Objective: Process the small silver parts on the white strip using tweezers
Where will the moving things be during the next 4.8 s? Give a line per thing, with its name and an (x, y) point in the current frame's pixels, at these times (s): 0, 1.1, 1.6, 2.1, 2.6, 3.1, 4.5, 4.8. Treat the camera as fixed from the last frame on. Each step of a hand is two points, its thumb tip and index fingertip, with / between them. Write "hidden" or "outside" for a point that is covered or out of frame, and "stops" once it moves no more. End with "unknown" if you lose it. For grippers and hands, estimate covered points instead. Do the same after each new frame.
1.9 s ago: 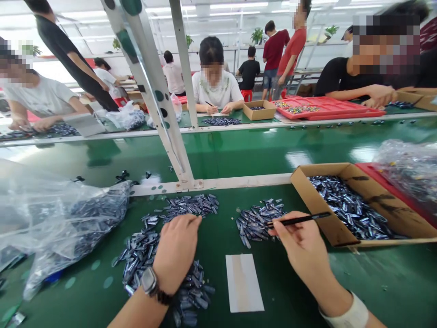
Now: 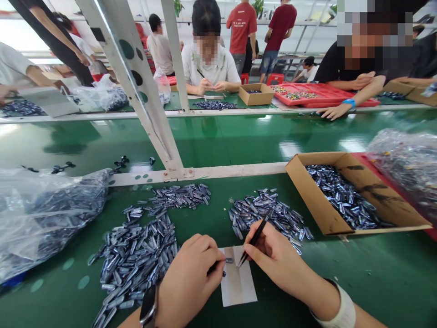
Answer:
black tweezers: (255, 239) (252, 236) (253, 237) (255, 238) (298, 214) (256, 242) stops
small silver-blue part: hidden hidden hidden hidden (221, 276) (229, 271) (234, 275) (235, 274)
left hand: (218, 261)/(225, 268) (220, 262)/(226, 271) (220, 262)/(228, 268) (220, 262)/(232, 268) (209, 275)/(217, 284) (215, 273)/(223, 281) (223, 275)/(232, 286) (223, 275)/(232, 285)
right hand: (245, 244)/(248, 244) (241, 241)/(248, 237) (242, 243)/(247, 240) (243, 245)/(247, 241) (274, 216)/(281, 213) (246, 251)/(249, 249) (247, 254)/(253, 250) (248, 255)/(252, 251)

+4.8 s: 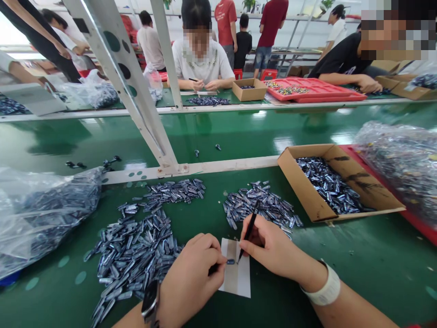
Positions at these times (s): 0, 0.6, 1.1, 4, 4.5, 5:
left hand: (218, 263)/(227, 272) (218, 264)/(225, 274) (218, 265)/(225, 275) (182, 231)/(181, 216) unknown

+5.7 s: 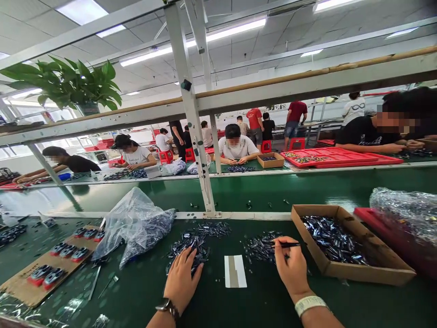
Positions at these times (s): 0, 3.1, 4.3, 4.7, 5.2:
black tweezers: (288, 244) (265, 251) (246, 273) (247, 252) (251, 255)
left hand: (197, 264)/(197, 251) (229, 268)/(238, 264) (229, 270)/(233, 274) (229, 265)/(235, 268) (229, 262)/(234, 268)
right hand: (276, 242)/(277, 242) (259, 254)/(258, 252) (237, 280)/(237, 280) (243, 248)/(246, 254) (245, 255)/(249, 258)

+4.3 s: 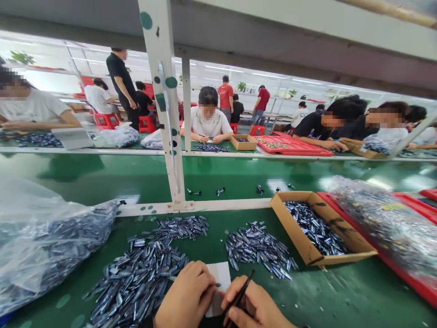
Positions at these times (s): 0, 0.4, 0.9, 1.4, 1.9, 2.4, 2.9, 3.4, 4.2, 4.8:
black tweezers: (239, 296) (240, 264) (240, 263) (242, 261) (242, 258) (242, 260) (242, 255) (241, 257) (244, 258) (282, 242)
left hand: (209, 287)/(215, 293) (209, 282)/(218, 283) (210, 278)/(217, 284) (213, 280)/(219, 284) (213, 280)/(219, 287) (211, 283)/(217, 288) (211, 283)/(218, 288) (211, 283)/(218, 288) (208, 283)/(221, 286) (170, 252)/(176, 255)
right hand: (230, 317)/(225, 307) (236, 262)/(236, 264) (235, 267)/(237, 266) (236, 261)/(239, 265) (236, 257)/(240, 261) (236, 261)/(239, 262) (235, 254)/(241, 257) (234, 258)/(239, 259) (236, 261)/(239, 260) (261, 240)/(267, 239)

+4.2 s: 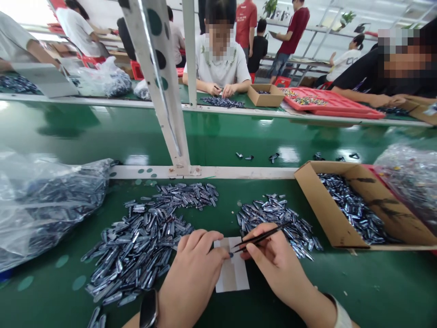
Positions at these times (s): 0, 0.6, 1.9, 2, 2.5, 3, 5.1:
black tweezers: (259, 238) (319, 229) (256, 243) (257, 241) (257, 237) (256, 239) (327, 240)
left hand: (214, 257)/(228, 261) (170, 223)/(177, 225) (216, 260)/(227, 262) (216, 259)/(225, 268) (218, 258)/(224, 271) (217, 260)/(223, 273) unknown
right hand: (249, 241)/(253, 238) (288, 223)/(294, 220) (249, 244)/(251, 243) (248, 244)/(250, 243) (250, 238)/(254, 236) (247, 239)/(252, 239) (303, 239)/(299, 231)

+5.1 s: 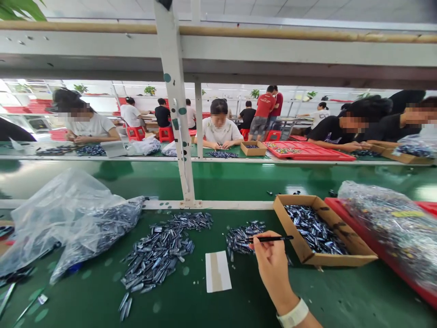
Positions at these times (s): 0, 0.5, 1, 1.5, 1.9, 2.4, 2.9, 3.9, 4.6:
black tweezers: (270, 239) (271, 238) (266, 241) (251, 240) (247, 242) (237, 250) (236, 250) (237, 245) (238, 247)
right hand: (254, 237)/(259, 238) (253, 238)/(259, 238) (251, 240)/(256, 240) (241, 241)/(244, 240) (237, 243)/(240, 243) (232, 256)/(232, 252) (231, 255)/(232, 252) (229, 246)/(235, 246) (231, 250)/(235, 247)

